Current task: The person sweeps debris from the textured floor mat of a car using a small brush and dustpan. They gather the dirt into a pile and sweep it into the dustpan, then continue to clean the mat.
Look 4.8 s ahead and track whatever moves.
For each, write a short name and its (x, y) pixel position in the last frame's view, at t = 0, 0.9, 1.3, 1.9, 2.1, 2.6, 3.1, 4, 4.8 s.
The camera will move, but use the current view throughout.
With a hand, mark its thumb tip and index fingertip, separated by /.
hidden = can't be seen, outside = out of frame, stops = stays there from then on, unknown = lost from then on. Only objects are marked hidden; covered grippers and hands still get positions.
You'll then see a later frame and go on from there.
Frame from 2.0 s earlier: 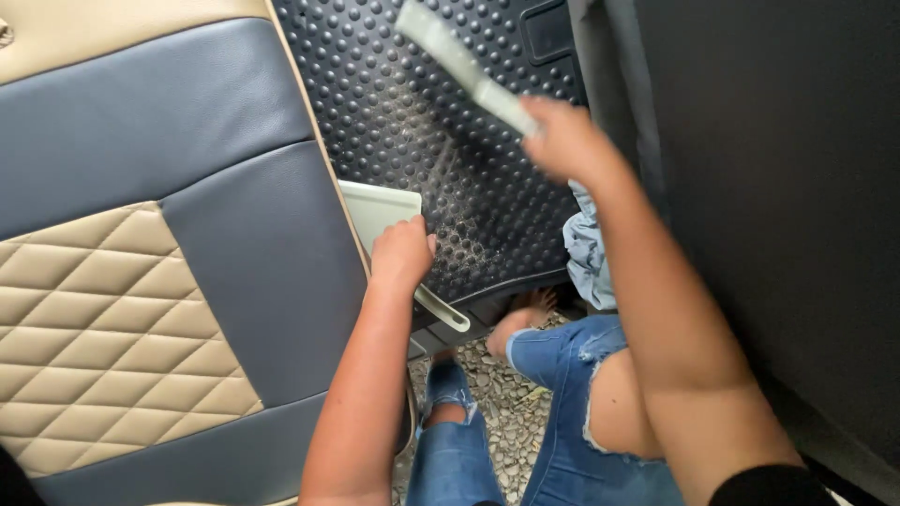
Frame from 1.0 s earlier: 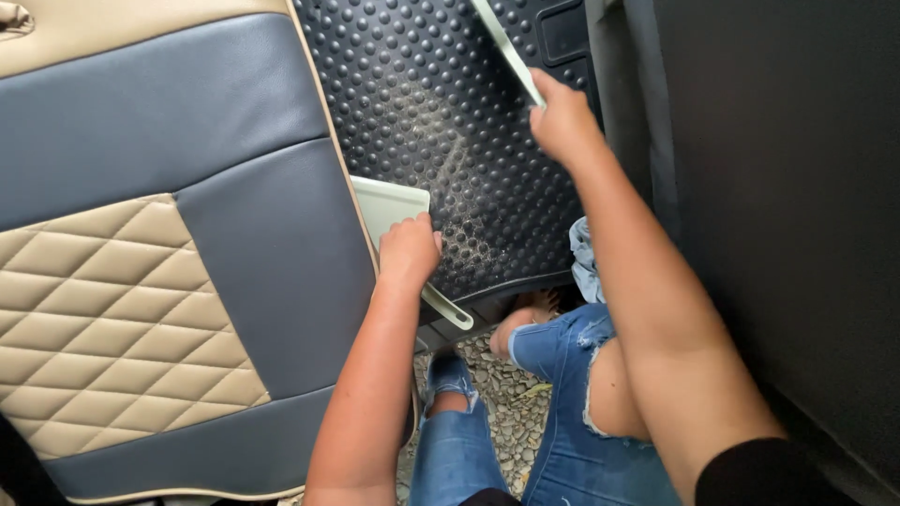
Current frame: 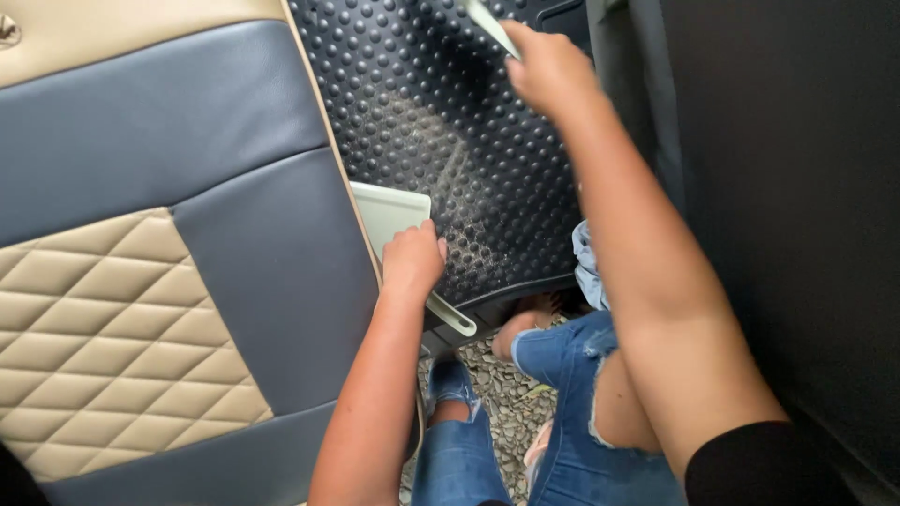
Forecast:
pale green hand brush: (481, 17) (393, 94) (442, 12) (356, 92) (335, 112) (332, 95) (413, 102) (575, 114) (574, 148)
right hand: (514, 64)/(497, 32) (477, 112)/(447, 99) (482, 54)/(465, 30) unknown

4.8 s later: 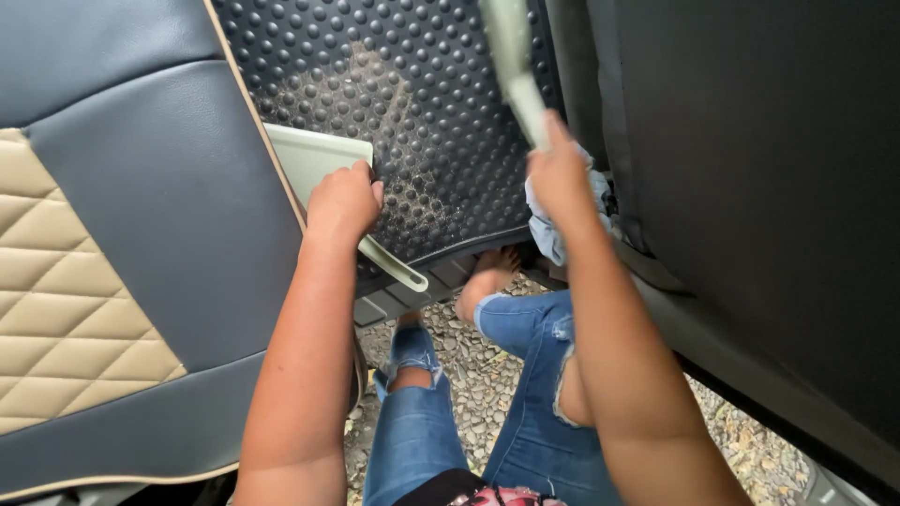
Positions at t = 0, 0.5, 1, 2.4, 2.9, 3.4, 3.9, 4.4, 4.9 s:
pale green hand brush: (517, 77) (552, 56) (471, 94) (535, 73) (506, 108) (501, 122) (478, 116) (465, 161) (498, 143)
pale green dustpan: (319, 166) (320, 162) (319, 167) (329, 179) (341, 192) (360, 182) (361, 191) stops
left hand: (378, 185)/(365, 181) (380, 186)/(364, 182) (401, 182)/(386, 193) (399, 246)/(352, 257) (395, 277)/(389, 276) (378, 286)/(394, 288) (378, 292)/(394, 291) stops
right hand: (538, 152)/(544, 115) (551, 153)/(558, 117) (505, 168)/(508, 134) (531, 164)/(538, 121) (515, 183)/(520, 146) (524, 194)/(515, 157) (507, 205)/(504, 167) (505, 232)/(503, 197) (525, 224)/(528, 192)

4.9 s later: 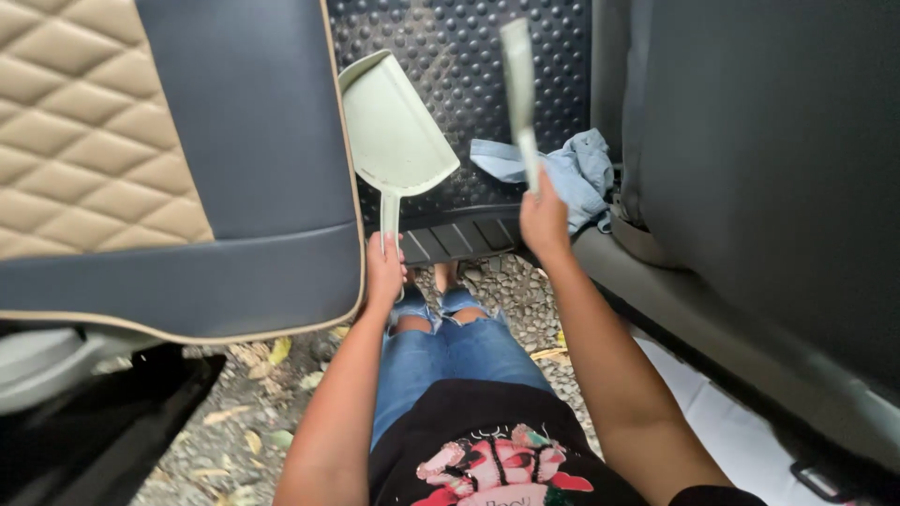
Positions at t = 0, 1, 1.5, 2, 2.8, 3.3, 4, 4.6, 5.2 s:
pale green hand brush: (522, 112) (572, 61) (514, 13) (492, 31) (454, 90) (469, 26) outside (509, 26) hidden
pale green dustpan: (392, 138) (386, 186) (394, 185) (395, 184) (391, 194) (393, 192) (392, 182) (378, 202) (382, 189)
left hand: (387, 233)/(400, 239) (380, 276)/(393, 279) (387, 274)/(400, 276) (385, 270)/(397, 278) (370, 268)/(371, 272) (375, 281)/(372, 268) (373, 265)/(384, 269) (352, 277)/(375, 277) (363, 271)/(380, 276)
right hand: (530, 193)/(539, 165) (557, 144)/(556, 135) (539, 82)/(530, 42) (514, 99)/(510, 67) (487, 153)/(481, 123) (501, 122)/(505, 82) (511, 73)/(520, 39) (517, 64)/(524, 29) unknown

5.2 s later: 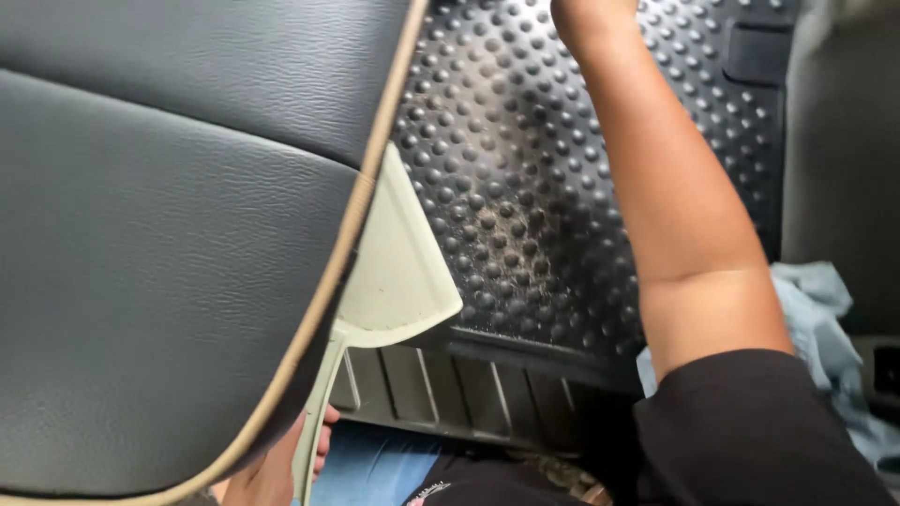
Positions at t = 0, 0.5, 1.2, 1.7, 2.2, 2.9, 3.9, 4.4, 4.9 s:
pale green hand brush: hidden hidden (471, 7) outside outside outside (555, 3) (547, 7) outside
pale green dustpan: (398, 274) (399, 261) (397, 241) (400, 228) (401, 218) (404, 213) (411, 211) (417, 212) (418, 220)
left hand: (308, 399)/(332, 421) (325, 377)/(343, 400) (301, 355)/(341, 383) unknown

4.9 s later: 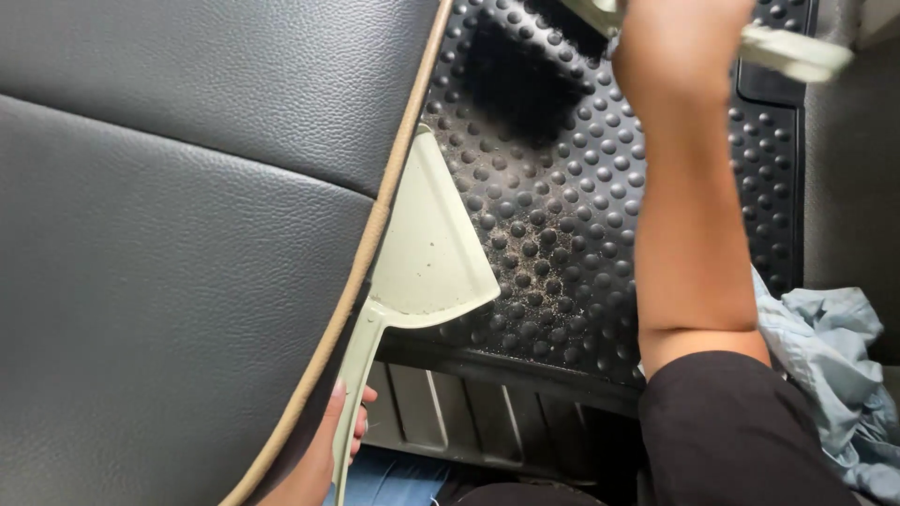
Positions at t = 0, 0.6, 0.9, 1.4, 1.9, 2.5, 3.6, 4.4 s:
pale green hand brush: (607, 17) (495, 72) (477, 69) (489, 55) (470, 64) (447, 82) (467, 93) (546, 47)
pale green dustpan: (429, 253) (426, 264) (432, 275) (428, 309) (427, 308) (420, 301) (426, 301) (426, 289)
left hand: (336, 381)/(374, 400) (339, 397)/(375, 413) (334, 412)/(374, 427) (324, 448)/(362, 466) (323, 447)/(363, 466) (320, 446)/(361, 458) (342, 431)/(361, 453) (339, 415)/(357, 438)
right hand: (613, 61)/(595, 30) (577, 78)/(505, 82) (532, 83)/(483, 64) (551, 76)/(497, 56) (534, 68)/(468, 71) (491, 83)/(445, 80) (518, 94)/(465, 92) (597, 77)/(576, 59)

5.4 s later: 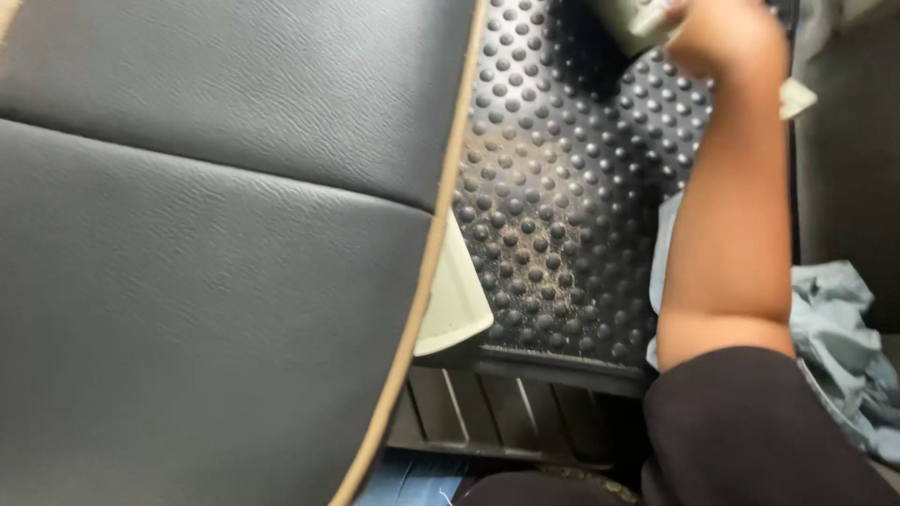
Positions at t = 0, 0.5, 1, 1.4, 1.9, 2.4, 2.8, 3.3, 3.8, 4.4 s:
pale green hand brush: (640, 25) outside (657, 81) (677, 95) (706, 142) (613, 231) (624, 238) (619, 246) (614, 256) (615, 265)
pale green dustpan: hidden hidden hidden (428, 396) (345, 434) (326, 451) (289, 501) (327, 461) (340, 455) (358, 421)
right hand: (697, 56)/(688, 48) (573, 26)/(548, 7) (544, 92)/(531, 95) (676, 109)/(691, 110) (698, 206)/(700, 175) (634, 318)/(647, 265) (627, 318)/(647, 269) (619, 321)/(642, 272) (610, 323)/(640, 274) (612, 325)/(639, 277)

